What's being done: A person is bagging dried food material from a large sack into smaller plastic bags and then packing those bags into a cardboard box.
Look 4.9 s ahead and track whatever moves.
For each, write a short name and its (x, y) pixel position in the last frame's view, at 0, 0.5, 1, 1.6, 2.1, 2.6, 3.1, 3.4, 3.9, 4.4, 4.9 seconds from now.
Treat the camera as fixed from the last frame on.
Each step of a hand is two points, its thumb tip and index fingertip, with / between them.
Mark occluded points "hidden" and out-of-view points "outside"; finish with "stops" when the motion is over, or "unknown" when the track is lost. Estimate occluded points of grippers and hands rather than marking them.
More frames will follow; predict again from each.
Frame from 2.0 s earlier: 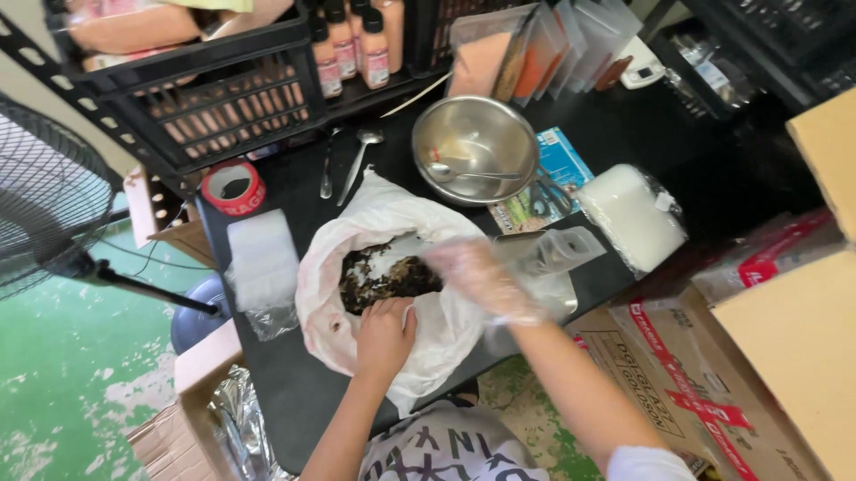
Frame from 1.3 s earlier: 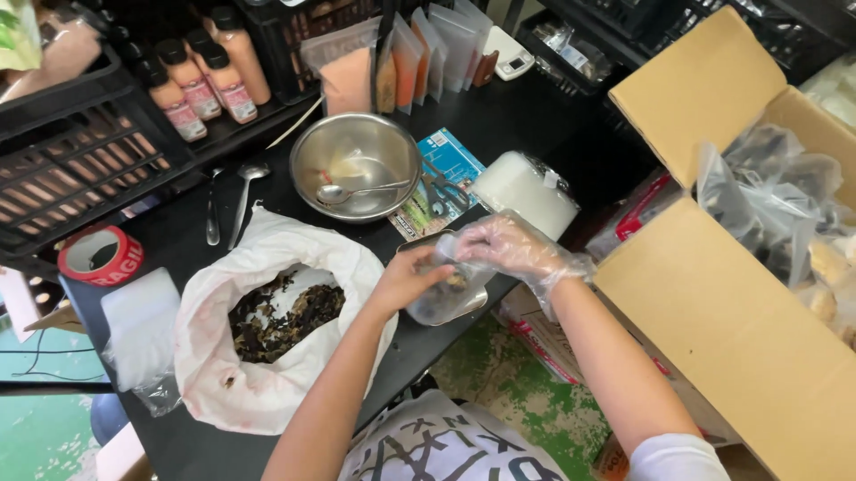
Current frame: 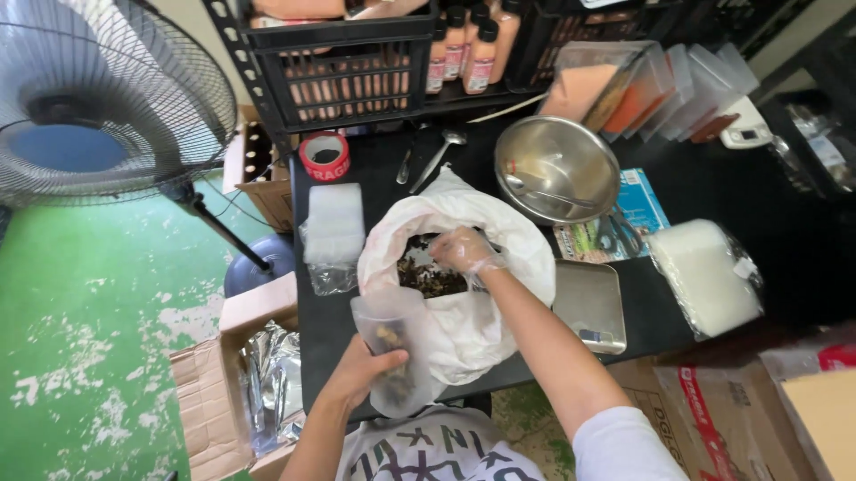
clear plastic pouch: (393, 350) (381, 345) (417, 337) (467, 328) (581, 332) (660, 296) (660, 291) (623, 291) (601, 352) (580, 401) (574, 403)
left hand: (408, 355)/(404, 334) (397, 346)/(392, 326) (438, 349)/(430, 336) (493, 355)/(476, 321) (585, 342)/(568, 311) (612, 301)/(591, 253) (616, 307)/(596, 255) (610, 305)/(593, 255) (584, 304)/(594, 311) (581, 369)/(579, 365) (578, 363)/(582, 366)
right hand: (439, 257)/(429, 255) (427, 265)/(418, 268) (446, 259)/(435, 252) (495, 262)/(490, 251) (593, 307)/(587, 300) (655, 300)/(647, 282) (673, 274)/(666, 262) (610, 280)/(613, 271) (624, 314)/(614, 312) (593, 365)/(580, 355) (606, 374)/(584, 332)

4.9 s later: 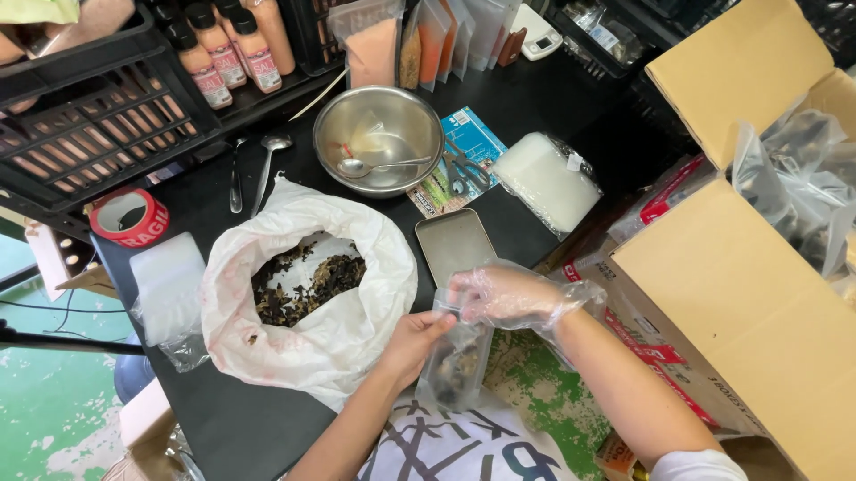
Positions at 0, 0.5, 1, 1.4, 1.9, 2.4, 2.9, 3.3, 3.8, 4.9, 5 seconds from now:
clear plastic pouch: (456, 358) (460, 362) (456, 359) (458, 364) (468, 361) (465, 362) (460, 359) (458, 354) (451, 359) (531, 218) (537, 213)
left hand: (455, 317)/(462, 317) (469, 333)/(469, 328) (463, 323)/(465, 323) (468, 327)/(468, 329) (472, 335)/(473, 335) (468, 331)/(470, 332) (458, 328)/(459, 326) (461, 322)/(463, 320) (449, 318)/(451, 322) (483, 249)/(463, 239) (493, 252)/(475, 240)
right hand: (470, 321)/(442, 289) (476, 336)/(459, 335) (468, 326)/(461, 317) (481, 337)/(467, 327) (475, 328)/(479, 337) (455, 323)/(441, 302) (450, 322)/(454, 323) (460, 327)/(465, 325) (464, 330)/(471, 327) (549, 227)/(545, 226) (550, 223)/(545, 221)

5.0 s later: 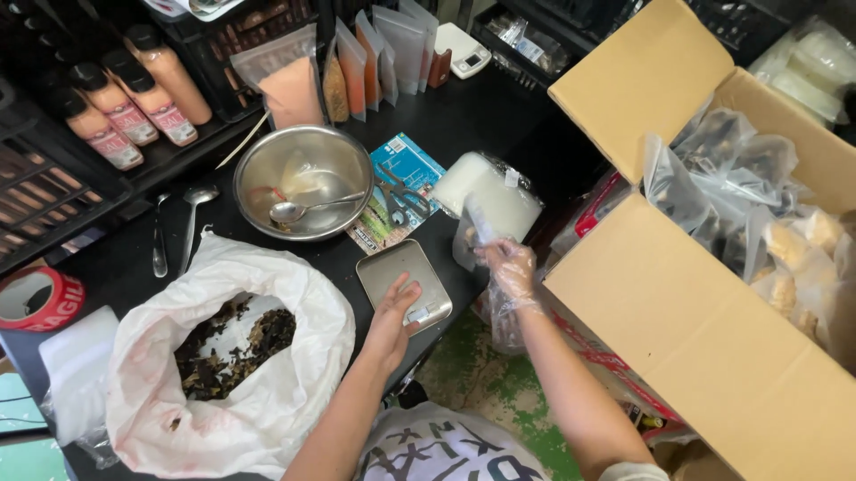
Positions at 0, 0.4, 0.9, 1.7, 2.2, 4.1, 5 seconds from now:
clear plastic pouch: hidden hidden hidden hidden hidden (148, 303) (205, 330)
left hand: (420, 287)/(407, 273) (404, 298)/(395, 280) (86, 404)/(60, 391) (141, 391)/(140, 372) (125, 409)/(134, 382) (214, 334)/(197, 329) (168, 353)/(141, 347)
right hand: (484, 245)/(478, 243) (407, 299)/(405, 290) (189, 416)/(190, 422) (168, 445)/(171, 443) (136, 459)/(153, 465) (243, 311)/(248, 310) (267, 340)/(248, 309)

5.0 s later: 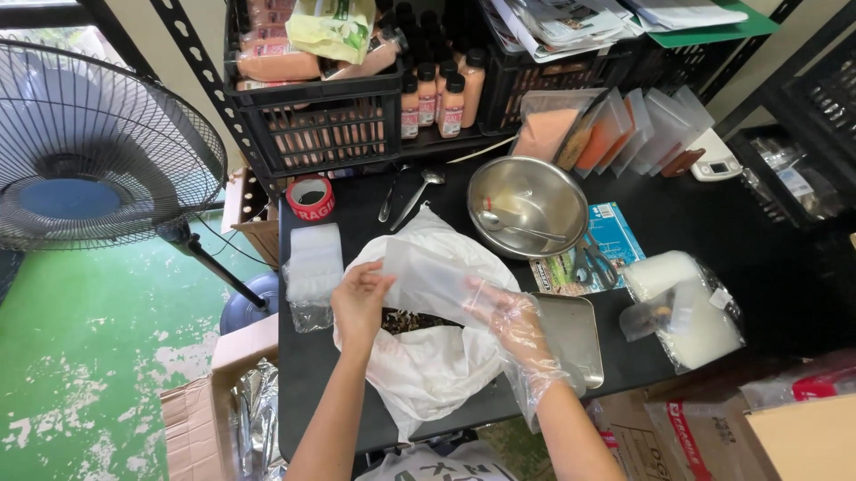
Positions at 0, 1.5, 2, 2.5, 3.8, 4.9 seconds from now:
clear plastic pouch: (431, 281) (366, 288) (366, 313) (374, 278) (392, 234) (348, 290)
white sack of dried food: (428, 318) (428, 318) (428, 318) (424, 305) (433, 290) (421, 301)
left hand: (394, 282)/(381, 267) (415, 316)/(427, 254) (378, 284)/(351, 256) (362, 229)/(351, 235) (385, 185)/(380, 194) (333, 262)/(336, 239)
right hand: (475, 314)/(471, 283) (422, 285)/(412, 273) (400, 288)/(401, 263) (390, 309)/(386, 277) (390, 256)/(384, 231) (429, 296)/(436, 249)

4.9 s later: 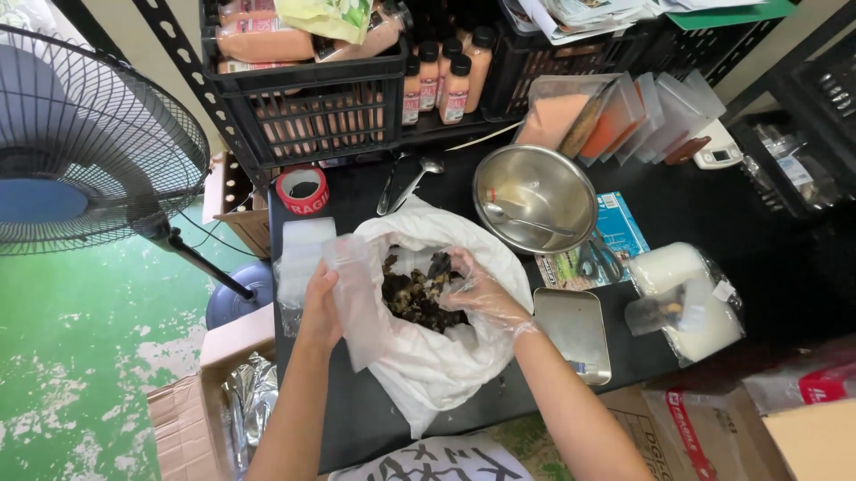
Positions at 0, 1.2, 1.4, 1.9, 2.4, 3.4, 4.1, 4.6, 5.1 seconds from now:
clear plastic pouch: (356, 301) (335, 330) (338, 332) (374, 340) (468, 290) (466, 292) (451, 294) (462, 303) (465, 296)
translucent plastic funnel: (515, 199) (515, 199) (515, 199) (515, 199) (515, 199) (456, 153) (451, 179) (433, 176) (433, 176)
long metal spoon: (522, 222) (522, 222) (522, 222) (522, 222) (522, 222) (522, 222) (522, 222) (521, 216) (540, 196)
white sack of dried food: (431, 305) (412, 295) stops
left hand: (340, 272)/(340, 243) (406, 344)/(414, 283) (411, 345)/(412, 282) (412, 325)/(410, 265) (497, 255)/(508, 216) (450, 245)/(456, 240) (435, 246)/(450, 244) (448, 244)/(461, 243) (453, 239)/(462, 237)
right hand: (444, 306)/(450, 255) (444, 332)/(421, 273) (442, 337)/(427, 283) (434, 301)/(434, 275) (516, 246)/(518, 226) (488, 162)/(484, 170) (451, 199)/(446, 200) (530, 218)/(535, 222) (551, 210)/(544, 209)

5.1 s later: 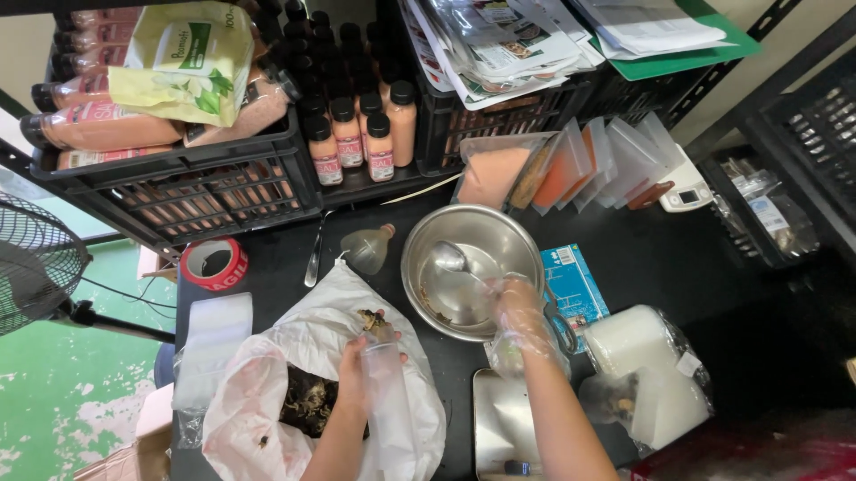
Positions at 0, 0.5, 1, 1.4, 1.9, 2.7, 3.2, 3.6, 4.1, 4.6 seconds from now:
clear plastic pouch: (387, 398) (383, 400) (384, 396) (397, 335) (417, 318) (262, 438) (272, 450) (280, 460) (280, 460) hidden
stainless steel bowl: (472, 271) (472, 271) (472, 271) (473, 272) (606, 292) (458, 287) outside outside outside outside
long metal spoon: (475, 274) (576, 273) (565, 278) (573, 291) hidden hidden hidden hidden hidden hidden
left hand: (367, 337)/(385, 327) (365, 339)/(380, 325) (372, 331)/(391, 327) (383, 290)/(356, 263) (440, 324)/(408, 279) outside/(302, 423) outside outside outside outside
right hand: (486, 292)/(480, 288) (569, 301)/(564, 292) (570, 288)/(565, 295) (511, 306)/(519, 313) (614, 365)/(609, 367) (526, 361)/(531, 370) (305, 477)/(321, 456) outside outside outside

